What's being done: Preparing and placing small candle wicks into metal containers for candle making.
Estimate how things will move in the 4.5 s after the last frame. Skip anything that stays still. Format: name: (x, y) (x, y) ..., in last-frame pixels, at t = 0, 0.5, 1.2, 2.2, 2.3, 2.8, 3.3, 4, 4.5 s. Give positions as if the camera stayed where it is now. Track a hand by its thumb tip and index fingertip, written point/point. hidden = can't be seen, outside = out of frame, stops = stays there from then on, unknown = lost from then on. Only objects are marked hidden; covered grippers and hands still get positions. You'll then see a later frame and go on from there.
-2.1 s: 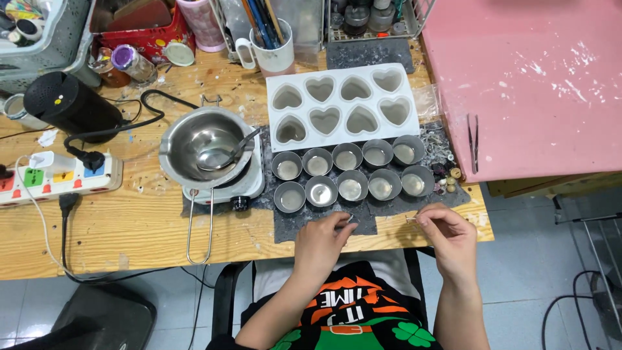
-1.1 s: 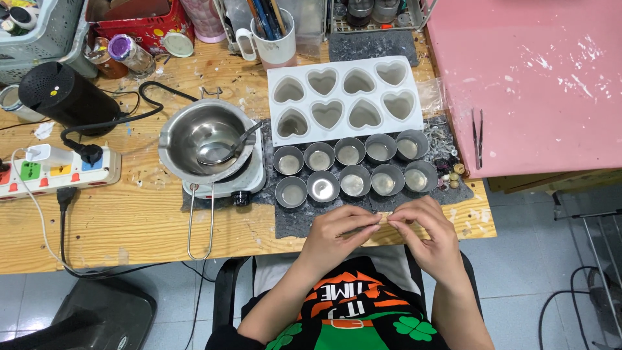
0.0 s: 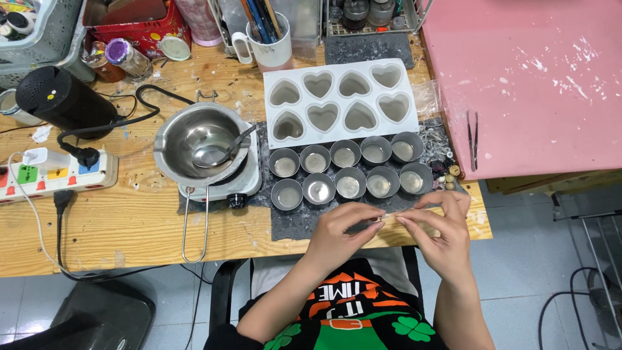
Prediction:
short white candle wick: (389, 217) (410, 154) (374, 146) hidden hidden hidden hidden (376, 151) (376, 151)
left hand: (382, 226)/(382, 213) (364, 161)/(362, 143) (365, 158)/(361, 143) (365, 158)/(359, 146) (364, 158)/(358, 148) (364, 158)/(358, 146) (364, 159)/(359, 148) (356, 162)/(367, 142) (362, 161)/(374, 146)
right hand: (401, 222)/(401, 212) (417, 161)/(420, 155) (387, 151)/(381, 146) (383, 148)/(377, 145) (381, 148)/(377, 145) (381, 148)/(377, 144) (381, 148)/(378, 146) (393, 146)/(393, 138) (378, 218)/(378, 207)

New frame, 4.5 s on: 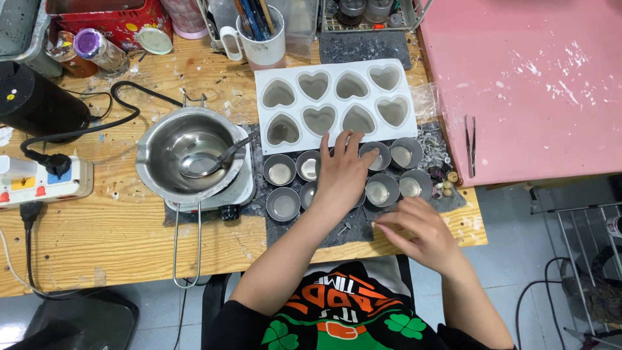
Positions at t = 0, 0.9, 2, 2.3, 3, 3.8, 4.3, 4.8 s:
short white candle wick with metal tab: (343, 229) (346, 227) (382, 243) (392, 248) (399, 255) (394, 253) (396, 253) (392, 237)
left hand: (361, 168)/(373, 152) (363, 171)/(372, 154) (412, 237)/(422, 214) (402, 260)/(407, 245) (397, 268)/(398, 254) (392, 265)/(388, 256) (389, 264)/(389, 253) (388, 246)/(383, 235)
right hand: (380, 230)/(380, 219) (352, 234)/(349, 224) (404, 244)/(404, 235) (401, 255)/(404, 244) (405, 262)/(406, 252) (396, 264)/(403, 251) (400, 260)/(407, 252) (397, 247)/(404, 238)

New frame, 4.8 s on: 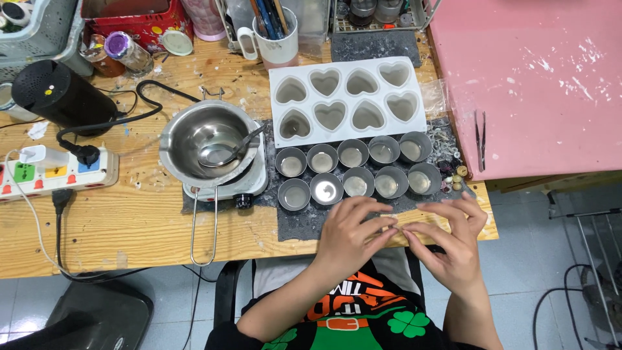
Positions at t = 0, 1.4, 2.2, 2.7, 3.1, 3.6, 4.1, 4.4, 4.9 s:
short white candle wick with metal tab: (398, 228) (408, 207) (394, 181) (389, 182) stops
left hand: (394, 235)/(390, 225) (391, 218)/(385, 198) (391, 201)/(381, 173) stops
right hand: (403, 236)/(409, 227) (417, 215)/(420, 209) (402, 187)/(403, 182) (392, 189)/(392, 183) stops

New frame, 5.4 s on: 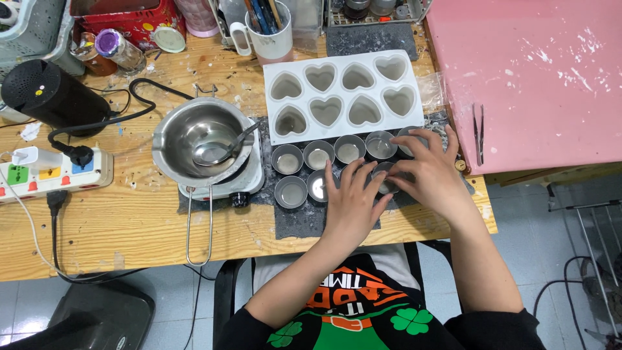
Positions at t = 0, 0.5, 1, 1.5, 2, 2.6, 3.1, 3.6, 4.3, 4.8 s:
left hand: (389, 199)/(381, 173) (389, 199)/(381, 174) (394, 202)/(389, 177) (394, 203)/(387, 179) (393, 202)/(388, 179) (393, 201)/(390, 170) (381, 227)/(388, 216) (370, 228)/(377, 219) stops
right hand: (390, 184)/(394, 176) (392, 185)/(394, 178) (417, 175)/(419, 163) (464, 150)/(466, 143) (452, 147)/(455, 139) (444, 144)/(449, 138) (497, 133)/(537, 95) (463, 163)/(435, 173) (413, 191)/(437, 154) (414, 194)/(436, 160)

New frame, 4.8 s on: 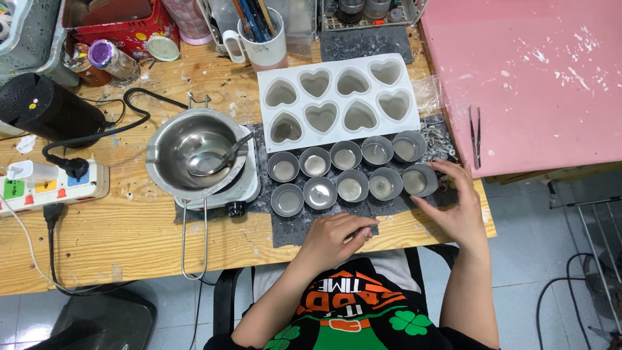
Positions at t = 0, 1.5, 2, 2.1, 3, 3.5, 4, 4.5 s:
short white candle wick with metal tab: hidden hidden hidden hidden (449, 150) (386, 225) (373, 236) (369, 239)
metal tweezers: (475, 137) (475, 137) (475, 124) (473, 122) (476, 138) stops
left hand: (369, 231)/(375, 222) (371, 231)/(374, 220) (372, 230)/(373, 217) (372, 231)/(373, 218) (374, 232)/(377, 221) (385, 233)/(383, 215) (366, 241)/(364, 234) (370, 253)/(365, 235)
right hand: (413, 199)/(434, 164) (418, 194)/(443, 163) (450, 156)/(453, 149) (448, 154)/(452, 149) (453, 153)/(454, 143) (391, 233)/(395, 221) (374, 244)/(380, 229) (378, 241)/(380, 234)

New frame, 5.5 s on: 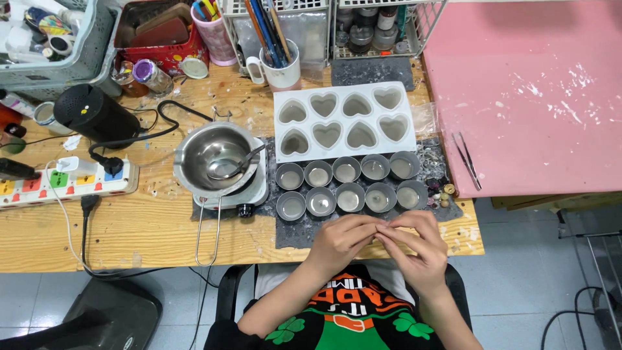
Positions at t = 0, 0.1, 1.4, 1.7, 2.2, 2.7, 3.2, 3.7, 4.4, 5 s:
short white candle wick with metal tab: (377, 230) (384, 228) (398, 214) (394, 214) (401, 210) (408, 205) (409, 206) (418, 187) (398, 162) (397, 162)
left hand: (374, 235)/(378, 227) (380, 235)/(383, 225) (394, 221)/(399, 211) (392, 221)/(394, 208) (398, 218)/(398, 204) (400, 211)/(401, 193) (401, 212)/(405, 200) (394, 192)/(393, 167) (385, 176)/(385, 158) (387, 178)/(387, 158)
right hand: (379, 237)/(382, 225) (386, 235)/(389, 223) (405, 221)/(406, 209) (404, 219)/(405, 210) (411, 217)/(412, 207) (419, 211)/(421, 203) (419, 210)/(421, 202) (426, 192)/(431, 190) (404, 164)/(408, 161) (403, 166)/(407, 164)

